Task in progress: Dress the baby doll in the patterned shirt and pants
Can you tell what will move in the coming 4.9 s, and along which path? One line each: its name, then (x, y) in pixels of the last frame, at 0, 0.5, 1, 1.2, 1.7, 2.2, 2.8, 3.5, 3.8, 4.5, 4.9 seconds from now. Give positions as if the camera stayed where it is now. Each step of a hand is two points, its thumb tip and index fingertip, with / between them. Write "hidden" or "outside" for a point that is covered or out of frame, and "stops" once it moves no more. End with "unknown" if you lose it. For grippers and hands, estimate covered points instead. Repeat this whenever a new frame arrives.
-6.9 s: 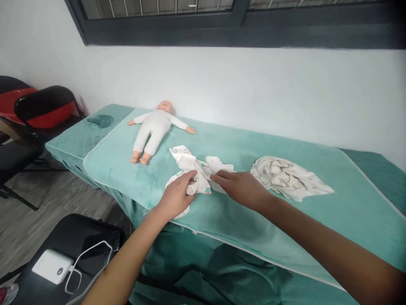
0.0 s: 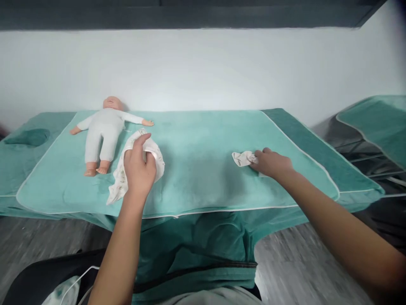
white patterned baby shirt: (133, 165) (148, 162) (177, 155) (182, 158) (184, 154) (178, 154) (175, 150) (176, 144) (175, 143) stops
white patterned baby pants: (246, 158) (260, 166) stops
left hand: (145, 156)/(149, 135) (174, 157)/(176, 134) (160, 154)/(160, 145) (138, 150)/(137, 147) (137, 139)/(137, 135) (167, 148)/(170, 145) (152, 133)/(155, 132) (160, 139)/(162, 134) (160, 135)/(159, 130) (165, 154)/(165, 158) (163, 156)/(163, 160)
right hand: (252, 161)/(255, 158) (175, 167)/(172, 156) (192, 146)/(181, 138) (207, 139)/(195, 133) (214, 135)/(210, 134) (178, 147)/(178, 140) (182, 134)/(180, 128) (183, 131)/(183, 124) (183, 131)/(183, 126) (178, 147)/(174, 148) (187, 155)/(188, 160)

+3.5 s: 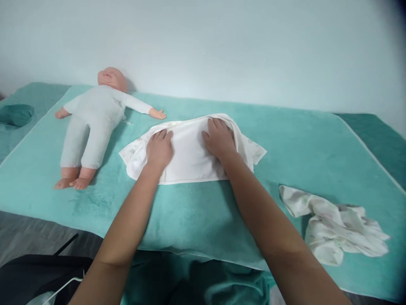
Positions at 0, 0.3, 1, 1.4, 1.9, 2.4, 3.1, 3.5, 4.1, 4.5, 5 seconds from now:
white patterned baby shirt: (190, 151) (190, 148) (189, 147) (190, 150) (192, 148) (195, 148) (197, 150) stops
left hand: (170, 141)/(173, 133) (169, 135)/(170, 126) (173, 169)/(172, 171) (170, 171)/(168, 175) (165, 165)/(164, 171) stops
right hand: (205, 133)/(207, 122) (205, 132)/(205, 124) (194, 161)/(188, 159) (207, 181)/(207, 186) (244, 146)/(251, 145) (262, 143)/(267, 138) (262, 133)/(266, 118) (239, 135)/(240, 126) (161, 138)/(162, 126) stops

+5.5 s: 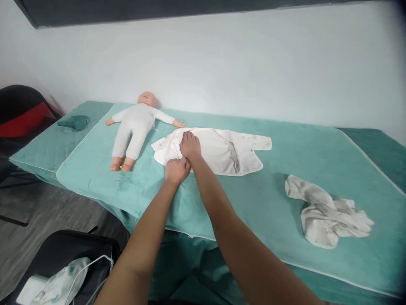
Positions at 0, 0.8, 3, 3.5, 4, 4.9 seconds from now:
baby doll: (138, 122) (138, 122) (211, 148) (215, 150) (212, 148) (216, 144)
white patterned baby shirt: (211, 151) (210, 152) (241, 156) (186, 159) (186, 154) (186, 154)
left hand: (187, 162)/(184, 165) (188, 162)/(185, 166) (195, 139)/(198, 145) (195, 141)/(196, 145) (177, 132)/(178, 134) (183, 129)/(183, 131)
right hand: (182, 141)/(185, 132) (183, 142)/(185, 134) (208, 117)/(208, 119) (179, 132)/(179, 132) (183, 129)/(182, 131) (187, 131)/(189, 132)

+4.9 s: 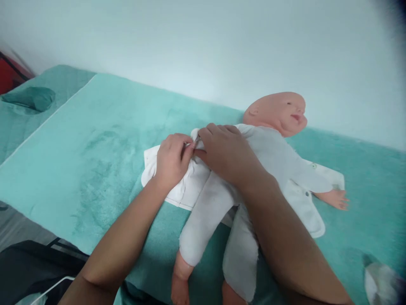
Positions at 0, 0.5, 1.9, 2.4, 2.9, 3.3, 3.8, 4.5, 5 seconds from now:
baby doll: (244, 174) (236, 181) (234, 180) (229, 178) (226, 180) (226, 179) (224, 175) (224, 175) (213, 165)
white patterned baby shirt: (189, 182) (189, 175) (270, 216) (229, 188) (209, 181) (203, 172) (257, 194) (266, 199) (246, 191)
left hand: (190, 143)/(190, 144) (197, 159)/(200, 138) (223, 145)/(228, 145) (212, 232)/(214, 208) (158, 180)/(155, 162) (128, 154)/(135, 137) (135, 153)/(139, 141) (137, 155)/(144, 140) (288, 176)/(325, 158)
right hand: (198, 145)/(200, 145) (237, 133)/(234, 128) (261, 180)/(264, 148) (261, 176)/(261, 148) (261, 174)/(262, 148) (262, 174)/(261, 150) (326, 181)/(316, 175) (336, 171)/(333, 167) (298, 167)/(298, 162)

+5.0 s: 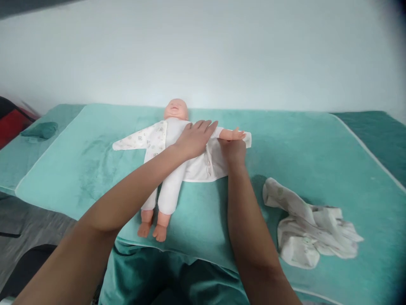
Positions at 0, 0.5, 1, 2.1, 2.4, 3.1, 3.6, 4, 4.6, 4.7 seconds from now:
baby doll: (170, 148) (160, 146) (160, 146) (167, 152) stops
white patterned baby shirt: (203, 164) (206, 160) (211, 155) (173, 147) (167, 146) (161, 150) (157, 148) (163, 148) stops
left hand: (202, 140)/(217, 125) (197, 132)/(201, 128) (203, 135)/(202, 128) (152, 150)/(152, 140) (144, 163)/(147, 153) (139, 163)/(144, 157) (134, 162)/(141, 160) (137, 162)/(141, 161) stops

